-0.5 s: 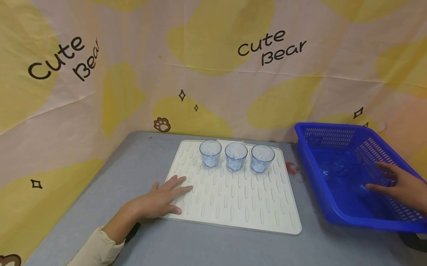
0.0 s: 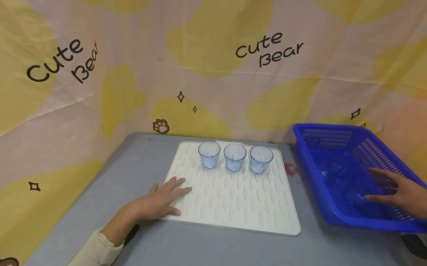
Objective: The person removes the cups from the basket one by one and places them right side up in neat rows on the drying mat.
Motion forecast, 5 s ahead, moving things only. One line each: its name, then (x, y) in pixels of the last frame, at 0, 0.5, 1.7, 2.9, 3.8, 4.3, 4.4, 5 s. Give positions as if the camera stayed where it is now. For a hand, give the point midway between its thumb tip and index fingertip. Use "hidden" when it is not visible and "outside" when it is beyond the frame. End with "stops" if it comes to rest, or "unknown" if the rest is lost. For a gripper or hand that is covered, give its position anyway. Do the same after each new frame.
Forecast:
clear blue glass cup: (364, 190) (364, 191) (360, 183) (345, 172) (288, 171) (255, 170) (253, 168) (227, 171)
right hand: (366, 182) (361, 187) (353, 177) (338, 166) (282, 167) (249, 167) (245, 166) (220, 168)

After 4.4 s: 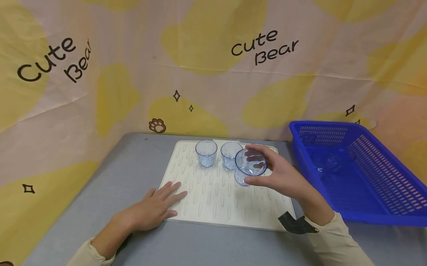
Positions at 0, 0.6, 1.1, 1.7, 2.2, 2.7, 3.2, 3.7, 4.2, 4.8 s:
clear blue glass cup: (250, 166) (224, 170) (209, 174) (203, 182) (201, 184) stops
right hand: (242, 164) (217, 167) (203, 171) (196, 180) (194, 181) (195, 181) (212, 177) (263, 168) (304, 148) (316, 150)

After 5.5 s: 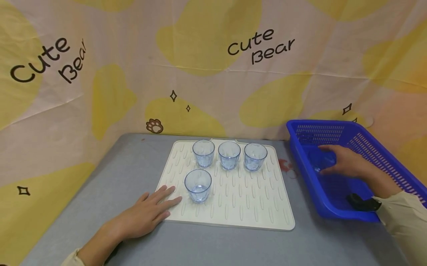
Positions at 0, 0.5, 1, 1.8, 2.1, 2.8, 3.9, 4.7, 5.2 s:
clear blue glass cup: (323, 161) (323, 161) (326, 156) (330, 159) (332, 160) (318, 161) (267, 173) (238, 180) (232, 185)
right hand: (316, 161) (317, 162) (320, 154) (322, 156) (324, 157) (312, 157) (259, 171) (230, 178) (224, 183)

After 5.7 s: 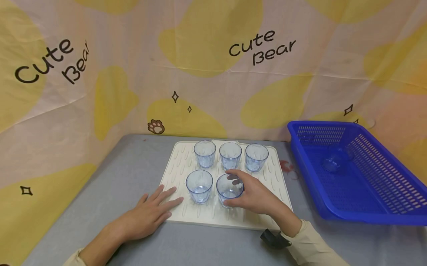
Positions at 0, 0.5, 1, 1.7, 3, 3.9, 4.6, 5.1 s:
right hand: (221, 188) (221, 187) (223, 185) (242, 168) (312, 142) (333, 145) (335, 149) (332, 154)

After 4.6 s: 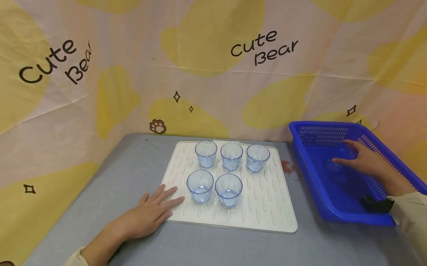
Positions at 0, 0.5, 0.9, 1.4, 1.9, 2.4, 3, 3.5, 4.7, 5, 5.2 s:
clear blue glass cup: (340, 159) (339, 160) (334, 164) (333, 164) (332, 164) (332, 162) (332, 159) (335, 157) (335, 165) (323, 168) (316, 172)
right hand: (337, 150) (334, 156) (331, 161) (330, 161) (328, 162) (327, 159) (326, 156) (327, 153) (327, 163) (318, 166) (309, 170)

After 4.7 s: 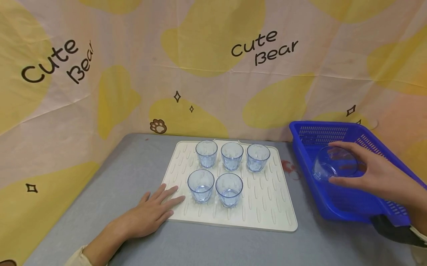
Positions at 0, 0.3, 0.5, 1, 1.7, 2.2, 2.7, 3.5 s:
clear blue glass cup: (335, 164) (323, 167) (316, 171) (303, 177) (284, 180) (270, 185) (262, 192) (262, 192)
right hand: (327, 163) (318, 165) (310, 170) (297, 175) (276, 177) (262, 183) (256, 189) unknown

